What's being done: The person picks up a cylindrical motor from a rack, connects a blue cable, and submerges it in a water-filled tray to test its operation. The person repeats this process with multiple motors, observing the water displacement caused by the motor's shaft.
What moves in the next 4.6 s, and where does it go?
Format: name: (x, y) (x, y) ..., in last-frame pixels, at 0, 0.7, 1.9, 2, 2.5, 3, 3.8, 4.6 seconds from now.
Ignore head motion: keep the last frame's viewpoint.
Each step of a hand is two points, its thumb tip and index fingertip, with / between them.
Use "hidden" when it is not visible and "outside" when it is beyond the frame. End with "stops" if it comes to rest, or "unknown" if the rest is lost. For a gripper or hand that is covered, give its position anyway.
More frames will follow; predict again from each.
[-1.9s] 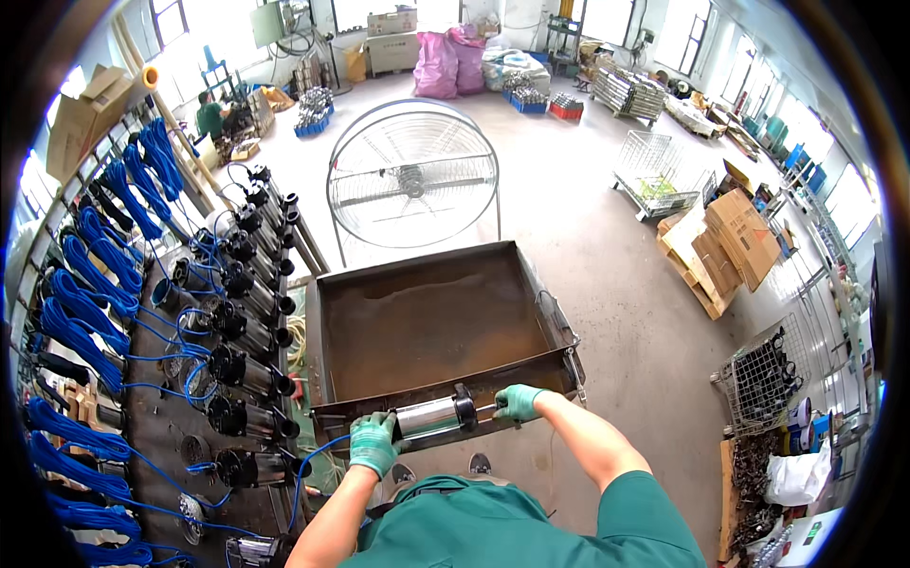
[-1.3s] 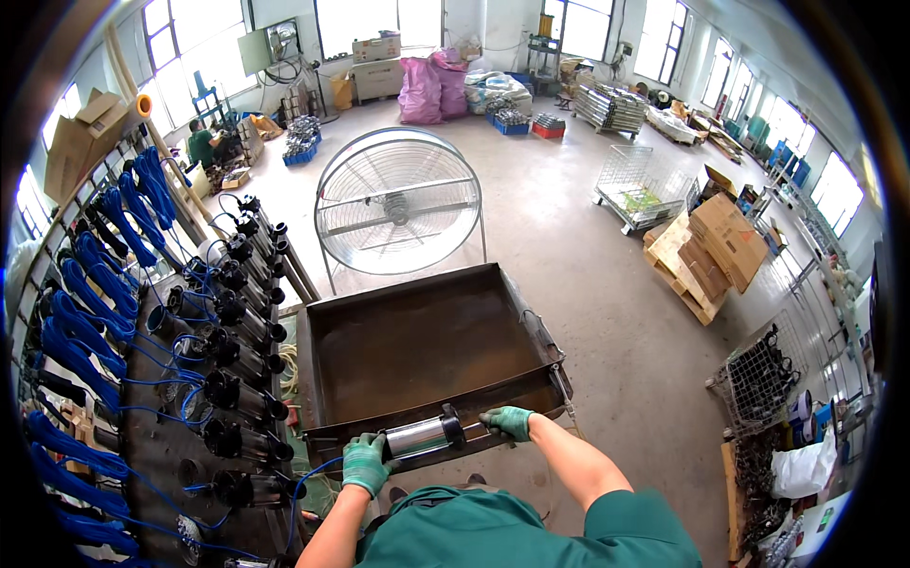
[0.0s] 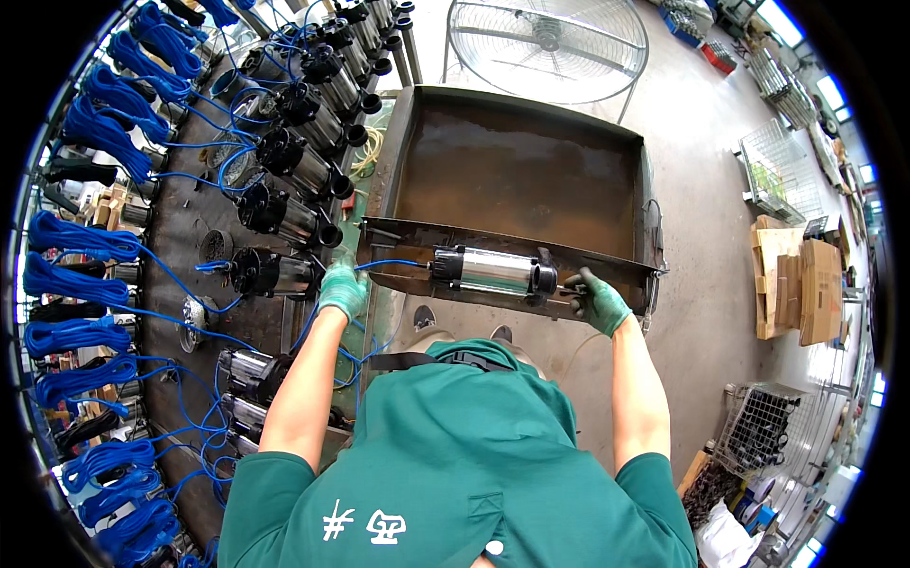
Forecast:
steel and black pump motor with blue cable: (493, 273) (487, 271) (567, 269) (567, 267) (494, 272) (535, 268) (556, 270) (292, 332)
left hand: (360, 274)/(351, 252) (388, 273)/(387, 288) (507, 277)/(501, 290) (503, 279)/(497, 293) (360, 245)/(368, 258) (403, 244)/(407, 258) (371, 331)/(365, 320) (139, 350)/(134, 338)
right hand: (580, 274)/(565, 279) (581, 291)/(576, 280) (597, 282)/(601, 279) (594, 279)/(599, 277) (554, 270)/(571, 262) (580, 276)/(587, 269) (589, 283)/(586, 275) (359, 318)/(358, 307)

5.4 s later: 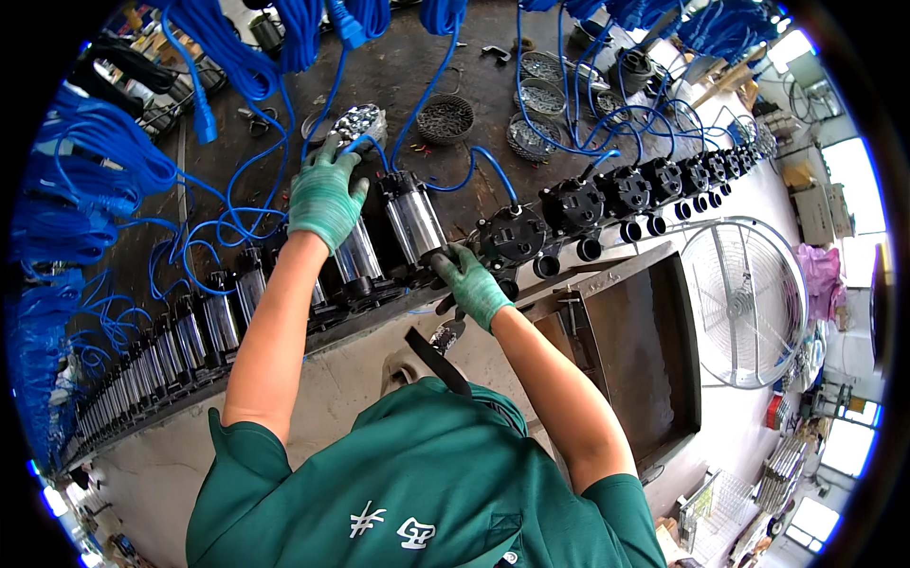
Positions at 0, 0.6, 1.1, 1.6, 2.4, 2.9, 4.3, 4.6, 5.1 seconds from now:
steel and black pump motor with blue cable: (512, 241) (526, 267) (578, 382) (567, 403) (566, 386) stops
left hand: (362, 172)/(354, 160) (565, 231)/(537, 267) (634, 323)/(614, 350) (555, 331)/(537, 336) (556, 383)/(562, 346) (557, 378)/(558, 344) (556, 378)/(557, 340) (554, 376)/(556, 339) (555, 381)/(557, 347)
right hand: (435, 261)/(447, 251) (562, 378)/(553, 374) (582, 433)/(596, 410) (601, 443)/(609, 438) (575, 504)/(577, 513) (585, 500)/(587, 502) (592, 447)/(586, 445) (592, 451)/(579, 448) (594, 449)/(583, 438)

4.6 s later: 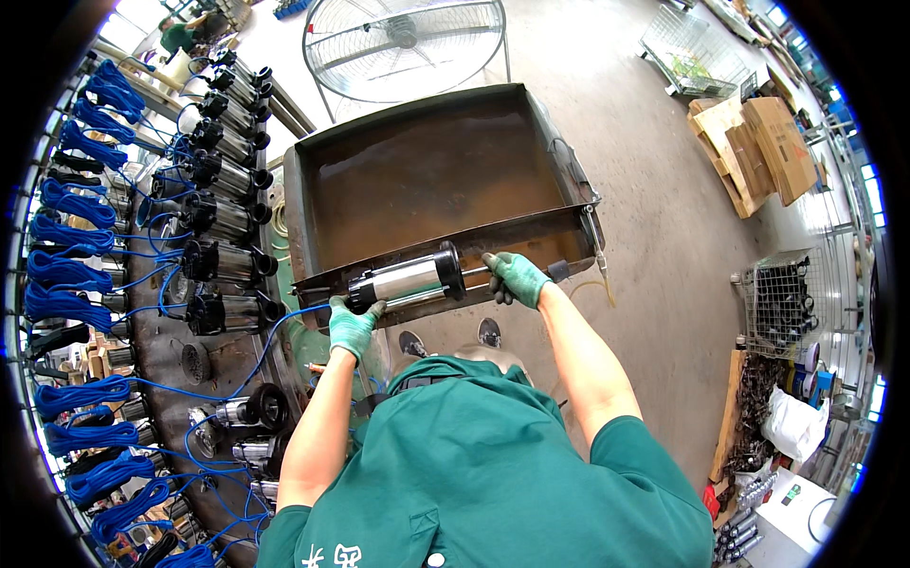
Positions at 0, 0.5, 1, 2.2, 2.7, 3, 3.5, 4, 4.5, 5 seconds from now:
metal air nozzle with thin hose: (597, 241) (597, 241) (597, 241) (597, 241) (597, 241) (597, 241) (597, 241) (597, 241) (600, 239) (574, 217)
right hand: (486, 260)/(488, 271) (489, 253)/(479, 262) (481, 246)/(488, 279) (497, 263)/(490, 257) (493, 283)/(491, 262) (487, 261)/(488, 255) (493, 278)/(490, 252) (485, 275)/(487, 257) (596, 268)/(615, 265) (556, 221)/(562, 216)

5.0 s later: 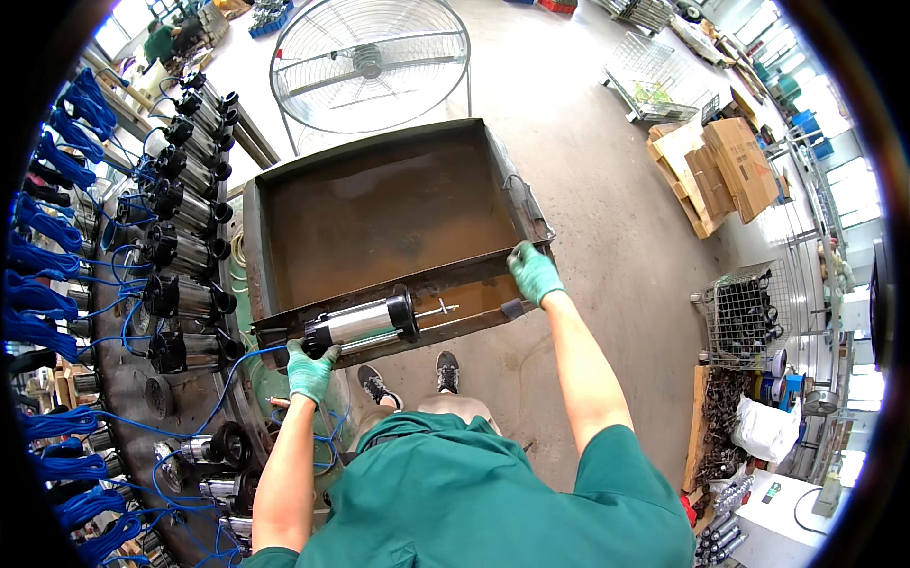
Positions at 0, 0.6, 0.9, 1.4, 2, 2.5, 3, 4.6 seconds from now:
metal air nozzle with thin hose: (529, 256) (483, 348) (479, 345) (479, 348) (550, 266) (556, 277) (542, 280) (542, 280)
left hand: (337, 349)/(305, 340) (341, 348)/(309, 339) (339, 347)/(306, 340) (339, 348)/(307, 341) (339, 348)/(308, 340) (346, 346)/(316, 338) (259, 324)/(261, 325) (285, 335)/(295, 345)
right hand: (511, 259)/(517, 253) (466, 293)/(459, 298) (464, 292)/(459, 299) (464, 295)/(460, 302) (553, 269)/(558, 265) (543, 245)/(556, 244) (392, 282)/(395, 280) (395, 281)/(400, 278)

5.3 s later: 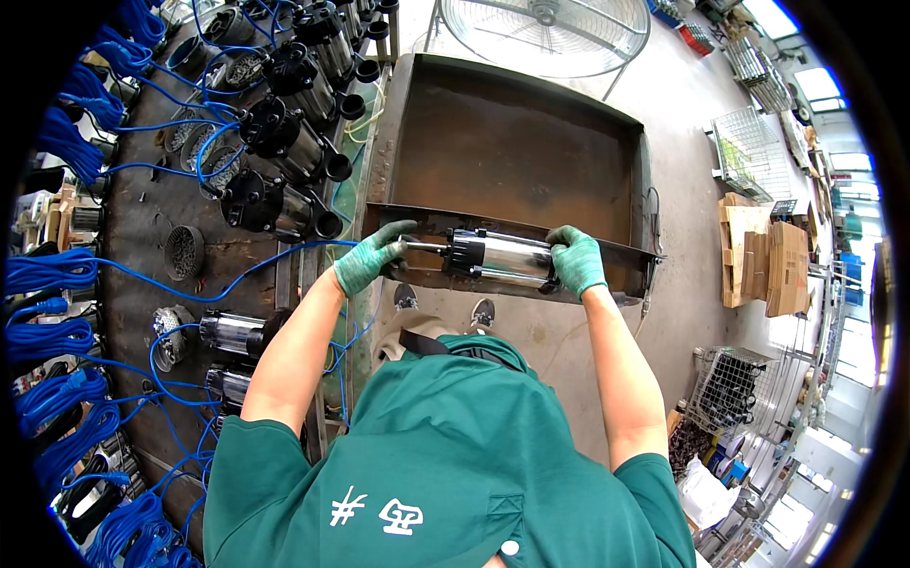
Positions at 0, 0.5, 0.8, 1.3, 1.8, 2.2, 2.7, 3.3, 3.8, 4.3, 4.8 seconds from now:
left hand: (406, 251)/(415, 237) (405, 258)/(407, 235) (408, 253)/(414, 237) (409, 259)/(411, 241) (402, 246)/(412, 233) (400, 258)/(397, 247) (402, 254)/(396, 244) (404, 232)/(401, 248) (403, 260)/(407, 256) (401, 257)/(396, 238) (400, 254)/(400, 239)

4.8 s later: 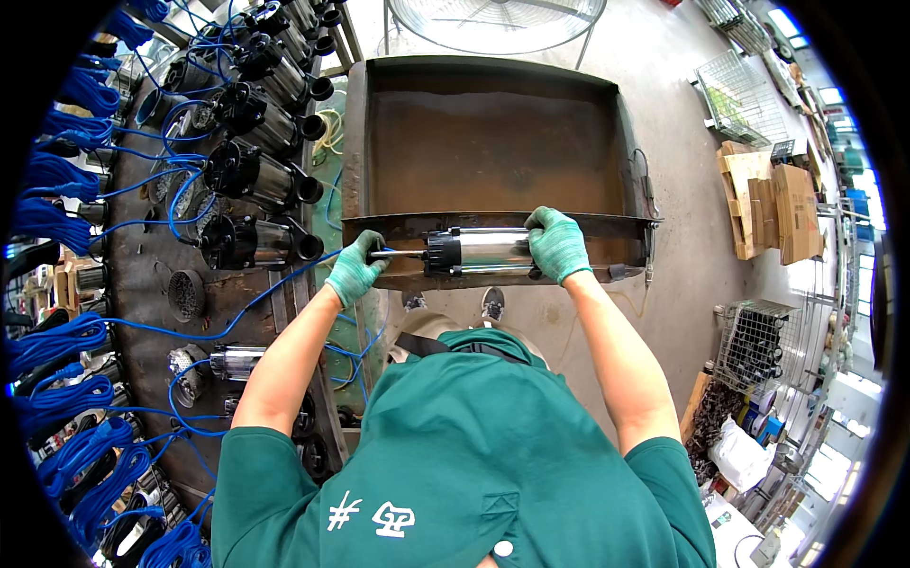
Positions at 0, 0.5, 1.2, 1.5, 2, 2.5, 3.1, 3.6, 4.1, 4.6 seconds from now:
steel and black pump motor with blue cable: (485, 251) (480, 249) (478, 247) (488, 252) (503, 249) (503, 249) (503, 249) (503, 249) (484, 251) (486, 254)
metal air nozzle with thin hose: (650, 253) (650, 253) (650, 253) (650, 253) (650, 253) (650, 253) (638, 250) (487, 283) (362, 308) (358, 297)
left hand: (387, 261)/(385, 246) (373, 258)/(372, 249) (366, 255)/(371, 230) (358, 265)/(343, 231) (351, 321)/(341, 308) (358, 327)/(351, 316) (397, 313)/(392, 296) (481, 260)/(478, 243) (327, 250)/(342, 259) (354, 239)/(363, 255)
right hand: (537, 229)/(532, 227) (526, 226)/(521, 223) (524, 226)/(520, 223) (525, 228)/(532, 218) (582, 437)/(578, 425) (628, 447)/(620, 436) (632, 255)/(626, 260) (489, 312)/(490, 289) (520, 241)/(523, 229) (524, 226)/(525, 222)

